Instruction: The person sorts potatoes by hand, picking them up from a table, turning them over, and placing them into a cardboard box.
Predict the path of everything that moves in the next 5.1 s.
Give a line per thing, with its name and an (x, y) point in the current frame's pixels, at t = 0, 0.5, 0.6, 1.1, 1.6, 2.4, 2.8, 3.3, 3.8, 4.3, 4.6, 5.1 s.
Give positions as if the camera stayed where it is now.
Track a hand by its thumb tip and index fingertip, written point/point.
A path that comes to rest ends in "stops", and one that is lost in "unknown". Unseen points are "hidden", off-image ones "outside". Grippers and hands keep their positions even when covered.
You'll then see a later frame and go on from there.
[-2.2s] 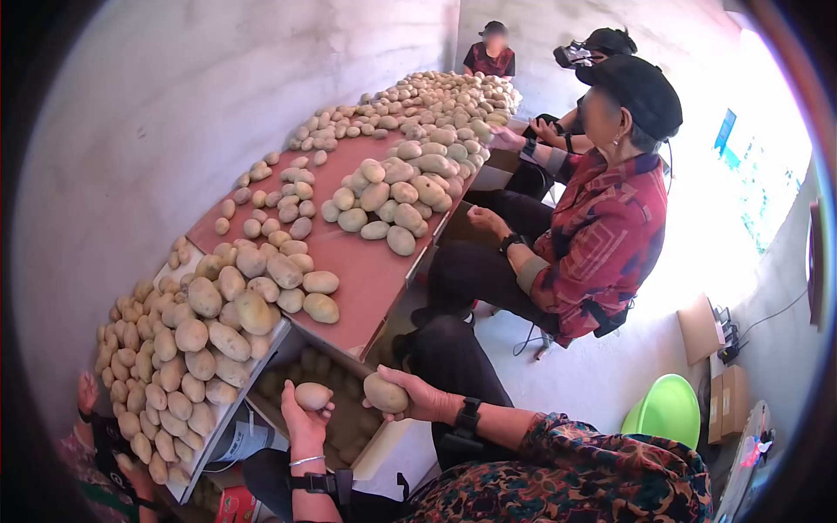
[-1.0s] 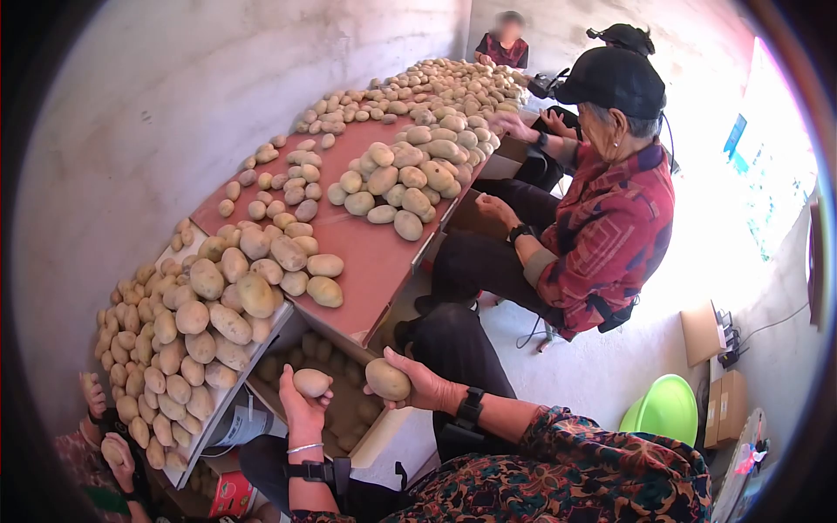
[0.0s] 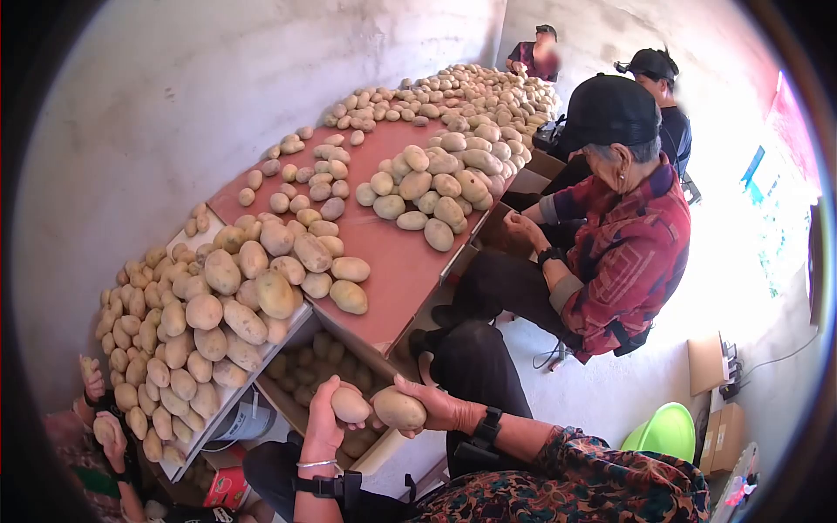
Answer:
large round tan potato: (398, 408) (383, 378) (376, 369) (308, 268) (271, 249) stops
pinkish oval potato: (351, 404) (329, 395) (326, 395) (322, 396) (309, 393) (334, 393) (333, 391) (339, 394) (351, 407) (368, 398) (295, 340) (257, 248)
left hand: (329, 375)/(354, 391) (303, 376)/(329, 382) (300, 377)/(327, 382) (293, 380)/(321, 384) (280, 378)/(306, 380) (305, 372)/(335, 379) (307, 372)/(334, 375) (316, 375)/(341, 379) (333, 383)/(358, 388) (331, 388)/(361, 398) (318, 388)/(340, 388) (293, 388)/(310, 382)
right hand: (398, 375)/(377, 408) (383, 382)/(367, 360) (370, 381)/(362, 350) (302, 290)/(305, 238) (278, 256)/(277, 229) (744, 206)/(752, 201) (744, 227)/(748, 217) (529, 301)/(525, 272) (372, 428)/(353, 389) (363, 411)/(364, 384) (286, 345)/(286, 319) (247, 263)/(264, 246)

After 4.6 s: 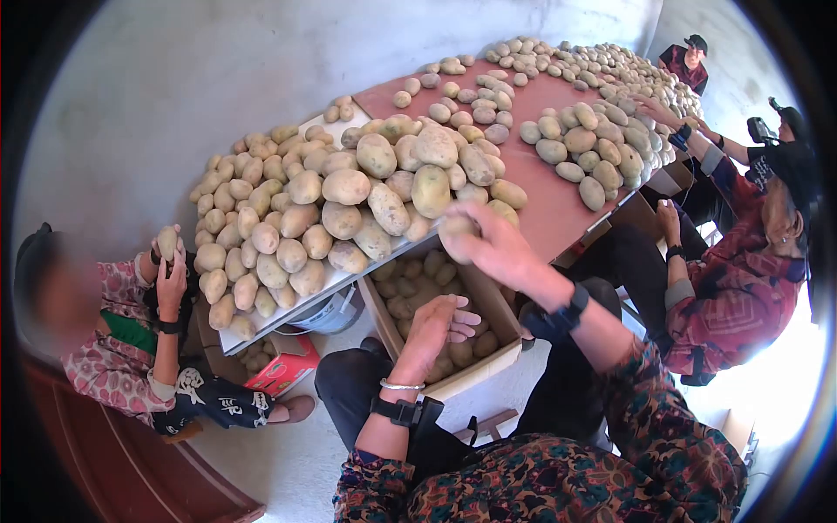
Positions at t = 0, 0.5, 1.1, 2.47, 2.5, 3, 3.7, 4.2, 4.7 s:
pinkish oval potato: (459, 237) (444, 136) hidden hidden hidden hidden hidden hidden hidden
left hand: (451, 295)/(468, 303) (423, 287)/(440, 287) (458, 294)/(463, 290) (466, 294)/(468, 297) (467, 294)/(470, 300) (462, 293)/(468, 312) (459, 291)/(460, 317) stops
right hand: (452, 238)/(453, 214) (432, 146)/(449, 138) (596, 274)/(587, 273) (627, 274)/(607, 279) (627, 274)/(607, 279) (629, 271)/(606, 277) (629, 273)/(607, 278) (632, 276)/(608, 280) (637, 275)/(612, 278)

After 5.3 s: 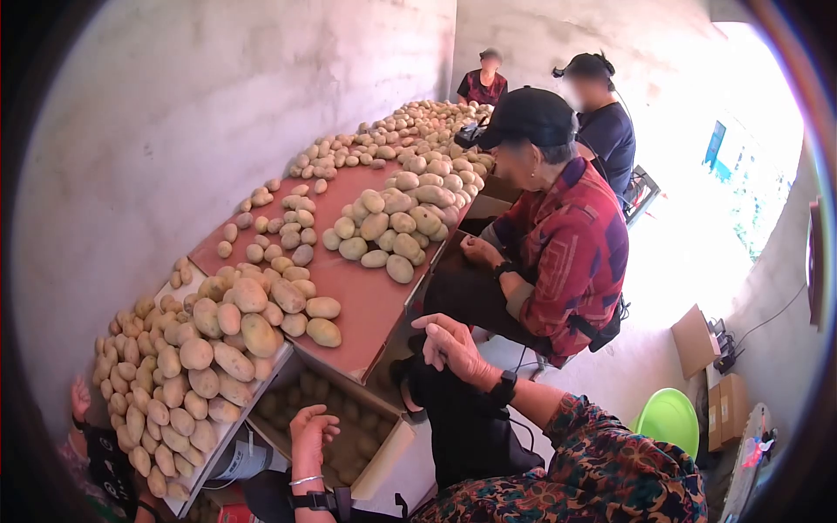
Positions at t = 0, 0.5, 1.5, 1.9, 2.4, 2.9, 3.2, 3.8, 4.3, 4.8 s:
long yellowish potato: hidden hidden (299, 434) (299, 434) (299, 434) (318, 429) (318, 430) (322, 431) (314, 423) hidden
left hand: (324, 417)/(322, 406) (319, 417)/(322, 407) (311, 442)/(309, 443) (323, 444)/(314, 446) (333, 439)/(322, 442) (316, 431)/(314, 440) (334, 439)/(311, 431) (344, 447)/(323, 426) (344, 429)/(311, 417) (341, 424)/(320, 427)
right hand: (431, 324)/(415, 326) (421, 315)/(413, 306) (320, 288)/(308, 276) (325, 290)/(310, 282) (321, 294)/(310, 286) (322, 292)/(313, 285) (326, 291)/(317, 286) (332, 288)/(318, 286) stops

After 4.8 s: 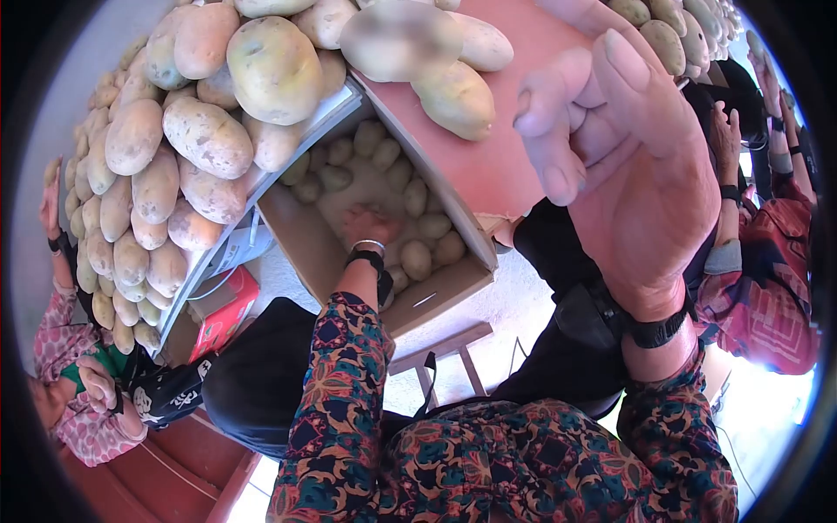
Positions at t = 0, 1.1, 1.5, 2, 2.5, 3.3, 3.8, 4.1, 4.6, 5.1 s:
long greyish potato: hidden hidden hidden hidden hidden hidden (390, 287) (364, 61) (104, 37) (138, 37)
long yellowish potato: hidden (365, 235) (358, 233) (362, 212) (360, 222) (351, 273) (211, 427) (216, 362) (211, 267) (215, 251)
left hand: (397, 220)/(365, 210) (388, 255)/(357, 225) (379, 240)/(336, 231) (384, 225)/(351, 205) (393, 231)/(374, 211) (370, 318)/(356, 253) (145, 494)/(158, 312) (157, 392)/(222, 293) (157, 272)/(207, 229) (152, 263)/(205, 212)
right hand: (651, 54)/(531, 8) (682, 57)/outside (658, 46)/outside (666, 19)/outside (657, 46)/(519, 2) (406, 247)/(374, 159) (382, 403)/(198, 269) outside unknown

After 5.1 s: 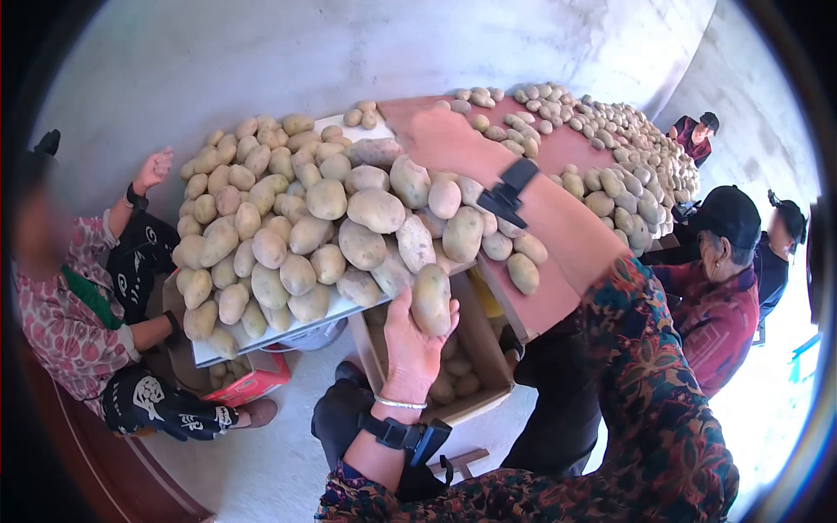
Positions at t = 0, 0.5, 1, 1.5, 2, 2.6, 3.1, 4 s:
long yellowish potato: (432, 299) (461, 271) (480, 182) (441, 152) stops
pale greenish oval potato: hidden hidden hidden hidden hidden hidden (449, 347) (427, 343)
left hand: (402, 285)/(432, 281) (410, 293)/(443, 266) (391, 284)/(441, 261) (377, 278)/(428, 262) (382, 284)/(396, 276) (409, 294)/(423, 285) (403, 301)/(417, 291) (442, 323)/(422, 311)
right hand: (411, 145)/(401, 136) (458, 303)/(463, 264) (497, 170)/(488, 164) (460, 155)/(455, 145) (542, 290)/(536, 273) (459, 366)/(465, 356) (445, 356)/(446, 356) (417, 329)/(419, 339)

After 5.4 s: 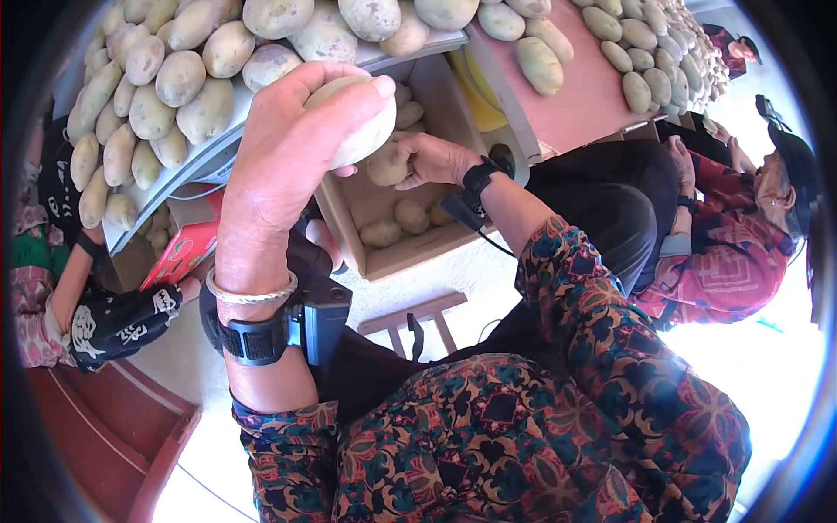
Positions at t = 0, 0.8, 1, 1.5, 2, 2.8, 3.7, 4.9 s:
pale greenish oval potato: (351, 118) (387, 116) (412, 105) (462, 92) (462, 78) (511, 74) (624, 47) outside
round pale potato: (387, 163) (585, 146) (681, 152) (655, 67) outside hidden hidden hidden
left hand: (387, 87)/(370, 89) (379, 55)/(403, 67) (399, 42)/(425, 64) (452, 36)/(472, 60) (448, 25)/(472, 50) (440, 18)/(485, 46) (383, 126)/(379, 107) (378, 104)/(384, 101)
right hand: (392, 158)/(373, 153) (606, 115)/(556, 104) (702, 138)/(669, 119) (675, 62)/(641, 37) outside (567, 105)/(578, 71) (648, 46)/(593, 20) (530, 47)/(529, 30)

